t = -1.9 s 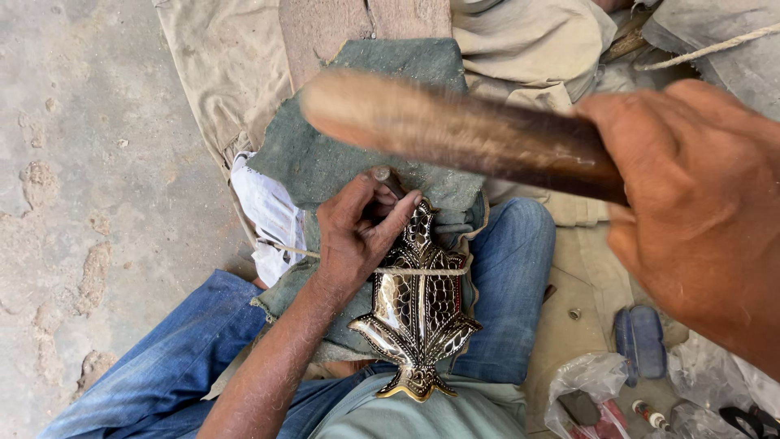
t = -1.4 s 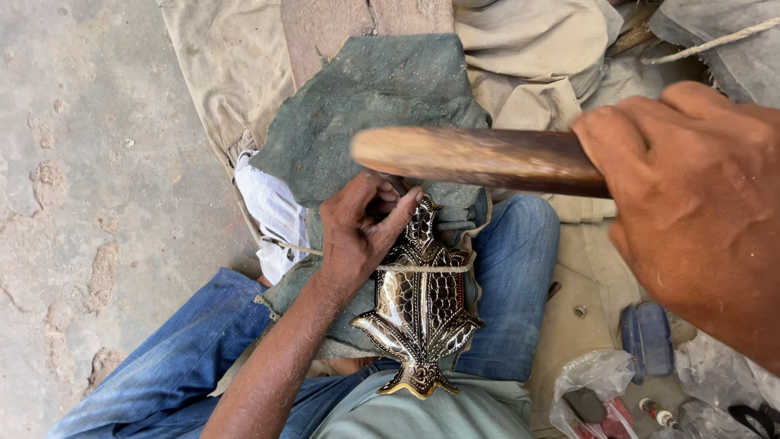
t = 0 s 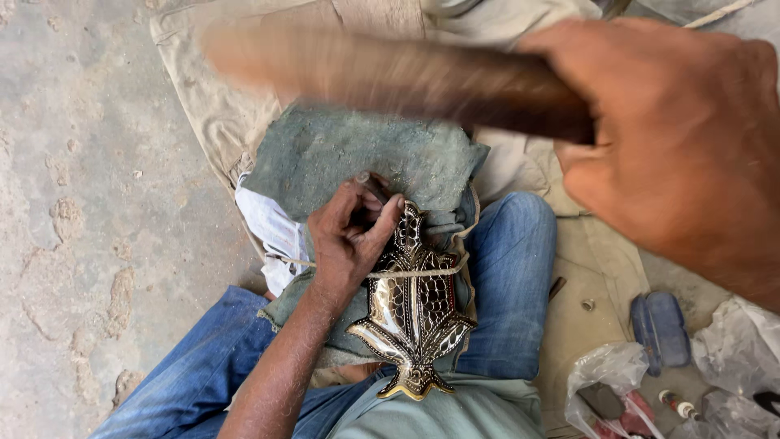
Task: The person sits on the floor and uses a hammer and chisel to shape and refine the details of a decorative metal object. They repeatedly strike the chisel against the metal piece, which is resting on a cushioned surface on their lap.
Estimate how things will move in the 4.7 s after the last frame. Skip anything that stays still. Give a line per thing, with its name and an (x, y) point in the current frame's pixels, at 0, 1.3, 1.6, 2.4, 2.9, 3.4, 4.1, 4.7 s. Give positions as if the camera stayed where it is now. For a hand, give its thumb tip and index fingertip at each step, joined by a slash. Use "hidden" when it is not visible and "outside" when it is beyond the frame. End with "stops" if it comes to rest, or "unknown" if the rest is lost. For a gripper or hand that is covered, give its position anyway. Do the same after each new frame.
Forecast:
wooden mallet stick: (420, 80) (557, 267) (557, 245) (626, 200) (486, 119) (452, 132) (439, 113) (444, 104)
small metal chisel: (375, 190) (465, 218) (466, 211) (379, 189) (374, 183) (377, 180) (384, 178) (383, 178)
left hand: (400, 199)/(381, 200) (452, 228)/(484, 203) (450, 207)/(484, 195) (402, 205)/(373, 203) (401, 197)/(375, 195) (401, 195)/(377, 187) (403, 195)/(382, 182) (404, 194)/(383, 177)
right hand: (556, 151)/(528, 76) (535, 303)/(551, 297) (534, 285)/(552, 277) (561, 276)/(589, 237) (593, 139)/(535, 65) (558, 150)/(515, 76) (554, 144)/(508, 73) (577, 135)/(524, 64)

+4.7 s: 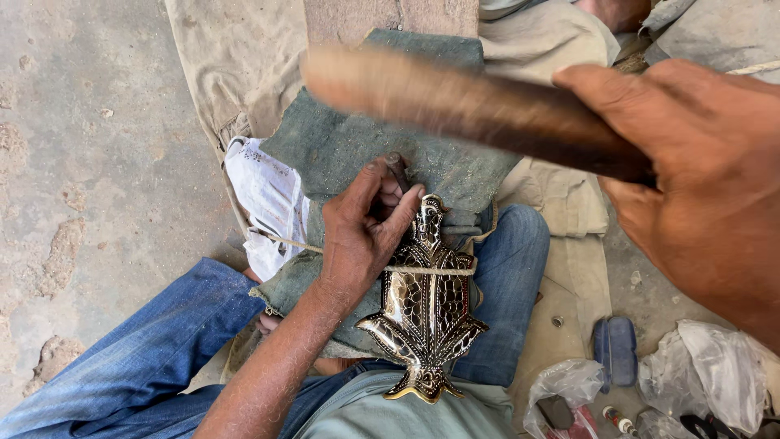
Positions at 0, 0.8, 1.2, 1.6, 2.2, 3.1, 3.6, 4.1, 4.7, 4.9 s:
wooden mallet stick: (494, 112) (667, 220) (587, 252) (599, 256) (576, 243) (537, 180) (552, 175) (556, 163) (539, 172) (527, 174)
small metal chisel: (401, 174) (460, 203) (473, 210) (470, 221) (425, 191) (435, 185) (433, 186) (432, 185) (438, 187) (440, 185)
left hand: (420, 194)/(401, 174) (451, 223)/(466, 189) (460, 228)/(486, 196) (460, 236)/(481, 209) (429, 218)/(418, 192) (433, 213)/(437, 174) (432, 215)/(434, 174) (428, 214)/(435, 173) (435, 214)/(444, 169) (436, 213)/(445, 168)
right hand: (621, 169)/(590, 90) (565, 305)/(584, 267) (572, 310)/(600, 287) (564, 298)/(583, 288) (511, 299)/(523, 283) (588, 241)/(585, 192) (590, 237)/(599, 187) (578, 231)/(590, 184) (564, 231)/(570, 187) (560, 238)/(564, 198)

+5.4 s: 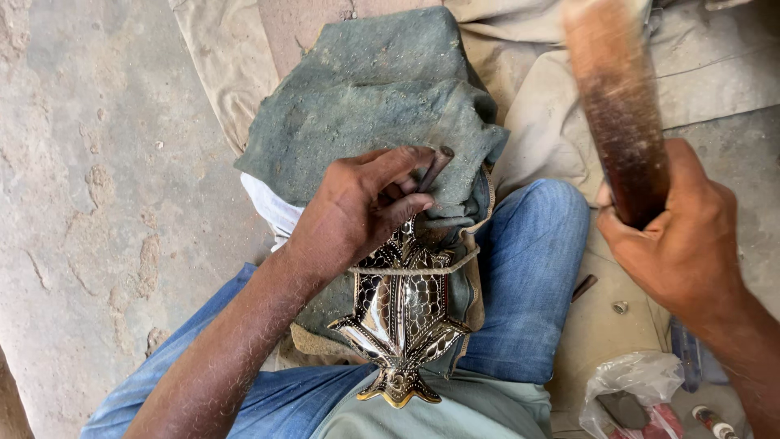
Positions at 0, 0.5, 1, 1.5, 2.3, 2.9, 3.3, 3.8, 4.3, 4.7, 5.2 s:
wooden mallet stick: (619, 112) (560, 166) (573, 156) (619, 141) (566, 157) (621, 151) (670, 114) (514, 147) (525, 164) (527, 141) (528, 152)
small metal chisel: (433, 171) (438, 171) (438, 175) (443, 177) (439, 174) (424, 180) (388, 185) (395, 180) (395, 182) (400, 175) (405, 176)
left hand: (430, 204)/(436, 152) (431, 206)/(438, 157) (429, 205)/(440, 158) (431, 207)/(448, 163) (440, 196)/(441, 164) (429, 204)/(429, 168) (409, 205)/(379, 197) (408, 203)/(385, 174) (410, 203)/(391, 164) (413, 208)/(396, 162) (417, 210)/(403, 163)
right hand: (606, 205)/(627, 174) (613, 223)/(612, 180) (611, 218)/(613, 174) (609, 227)/(618, 197) (626, 222)/(622, 183) (623, 241)/(629, 184) (620, 220)/(645, 175) (591, 200)/(572, 116) (610, 190)/(566, 118) (600, 186)/(567, 141) (617, 205)/(553, 141)

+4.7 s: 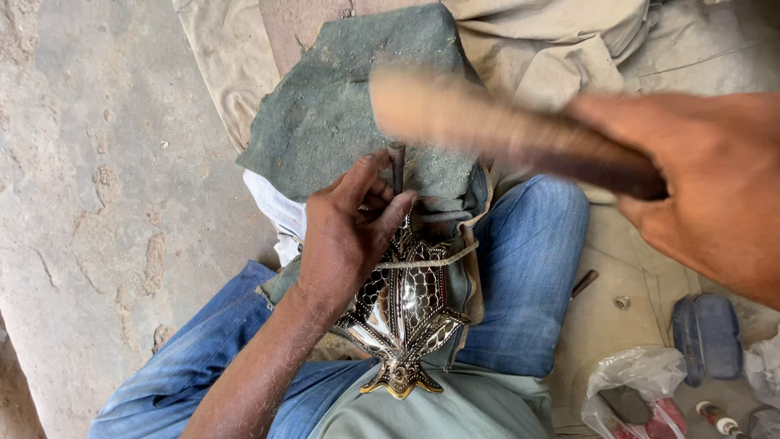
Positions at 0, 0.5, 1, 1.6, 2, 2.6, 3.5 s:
wooden mallet stick: (522, 134) (524, 146) (520, 129) (541, 159) (568, 104) (627, 93) hidden
small metal chisel: (397, 171) (402, 172) (407, 175) (413, 176) (414, 175) (420, 175) (372, 279)
left hand: (410, 203)/(393, 158) (415, 205)/(400, 159) (419, 207)/(406, 164) (419, 211)/(413, 166) (420, 210)/(413, 169) (427, 210)/(422, 166) (369, 285)/(368, 250)
right hand: (595, 178)/(561, 133) (613, 197)/(548, 134) (584, 183)/(565, 131) (604, 199)/(567, 147) (595, 195)/(584, 122) (609, 172)/(626, 97) (412, 394)/(427, 334)

